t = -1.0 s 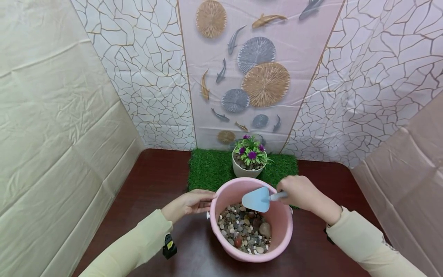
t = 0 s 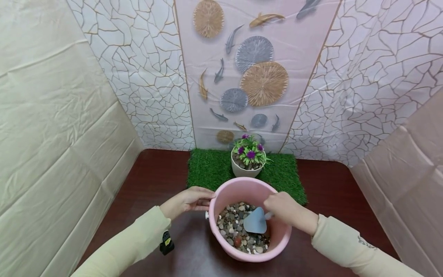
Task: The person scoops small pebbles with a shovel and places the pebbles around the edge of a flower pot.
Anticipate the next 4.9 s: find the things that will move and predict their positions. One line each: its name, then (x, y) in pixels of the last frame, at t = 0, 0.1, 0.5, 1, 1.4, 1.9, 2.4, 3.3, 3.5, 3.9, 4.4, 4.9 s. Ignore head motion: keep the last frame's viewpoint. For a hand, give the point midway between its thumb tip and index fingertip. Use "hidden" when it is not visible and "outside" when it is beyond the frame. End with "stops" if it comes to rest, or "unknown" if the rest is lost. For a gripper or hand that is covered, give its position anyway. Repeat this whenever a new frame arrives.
light blue hand shovel: (260, 220) (259, 220) (259, 220) (251, 224) (245, 222) (241, 217) (244, 212) (254, 201) (257, 198) (261, 196) (260, 192) (263, 184)
scoop of small mixed pebbles: hidden hidden hidden hidden hidden (224, 218) (225, 213) (237, 203) (240, 200) (243, 196) (241, 192) (244, 183)
right hand: (274, 215) (273, 216) (273, 215) (267, 221) (264, 219) (260, 214) (264, 209) (276, 199) (278, 197) (282, 194) (281, 191) (284, 183)

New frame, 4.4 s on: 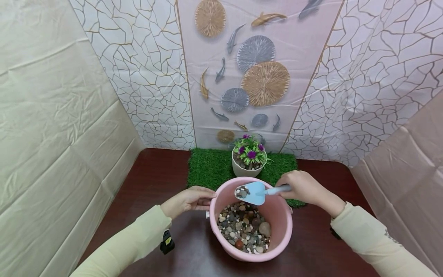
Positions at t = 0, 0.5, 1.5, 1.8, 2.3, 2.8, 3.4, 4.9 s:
light blue hand shovel: (261, 192) (264, 184) (270, 172) (268, 173) (263, 170) (259, 166) (253, 164) (265, 168)
scoop of small mixed pebbles: (242, 192) (245, 183) (254, 169) (252, 170) (248, 167) (245, 166) hidden hidden
right hand: (282, 191) (285, 183) (288, 173) (284, 174) (278, 173) (273, 167) (265, 161) (285, 168)

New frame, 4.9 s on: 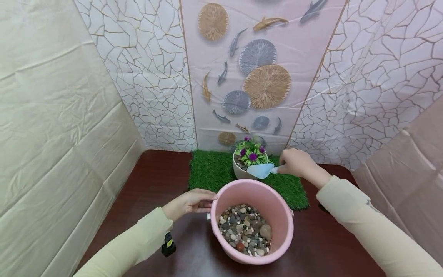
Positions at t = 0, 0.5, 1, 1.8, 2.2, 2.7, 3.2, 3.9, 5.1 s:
light blue hand shovel: (267, 170) (268, 182) (267, 197) (254, 213) (245, 222) (245, 221) (244, 217) (249, 207) (259, 180)
scoop of dark gray pebbles: hidden hidden hidden hidden hidden (227, 224) (227, 220) (231, 209) (241, 175)
right hand: (286, 171) (287, 184) (287, 199) (274, 212) (264, 218) (263, 219) (265, 215) (270, 206) (277, 182)

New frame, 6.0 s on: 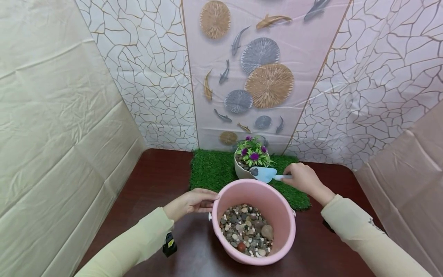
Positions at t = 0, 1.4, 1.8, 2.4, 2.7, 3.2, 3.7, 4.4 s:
light blue hand shovel: (270, 175) (256, 165) (256, 165) (254, 169) (254, 171) (256, 177) (258, 196) (260, 218)
right hand: (285, 178) (268, 167) (268, 168) (270, 174) (270, 175) (276, 179) (280, 194) (275, 214)

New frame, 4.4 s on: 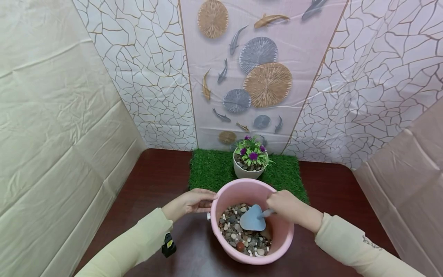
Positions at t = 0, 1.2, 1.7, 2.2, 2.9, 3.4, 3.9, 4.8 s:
light blue hand shovel: (258, 218) (253, 223) (242, 224) (242, 219) (245, 209) (251, 200) (255, 184) (249, 171)
scoop of pale pebbles: hidden hidden (222, 227) (222, 223) (224, 212) (229, 200) (234, 181) (231, 165)
right hand: (274, 213) (270, 220) (260, 220) (262, 214) (266, 204) (273, 198) (276, 183) (267, 173)

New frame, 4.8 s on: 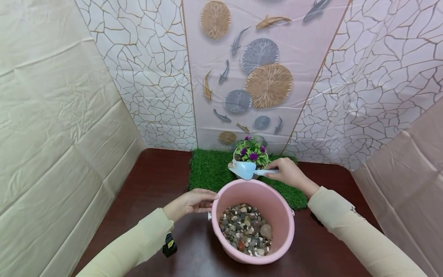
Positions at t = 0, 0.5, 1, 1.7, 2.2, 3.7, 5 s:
light blue hand shovel: (250, 171) (248, 171) (249, 171) (249, 167) (251, 166) (269, 158) (301, 176)
left hand: (223, 196) (223, 196) (223, 196) (223, 196) (223, 196) (223, 195) (198, 188)
right hand: (268, 173) (264, 174) (262, 175) (262, 171) (260, 167) (283, 162) (307, 185)

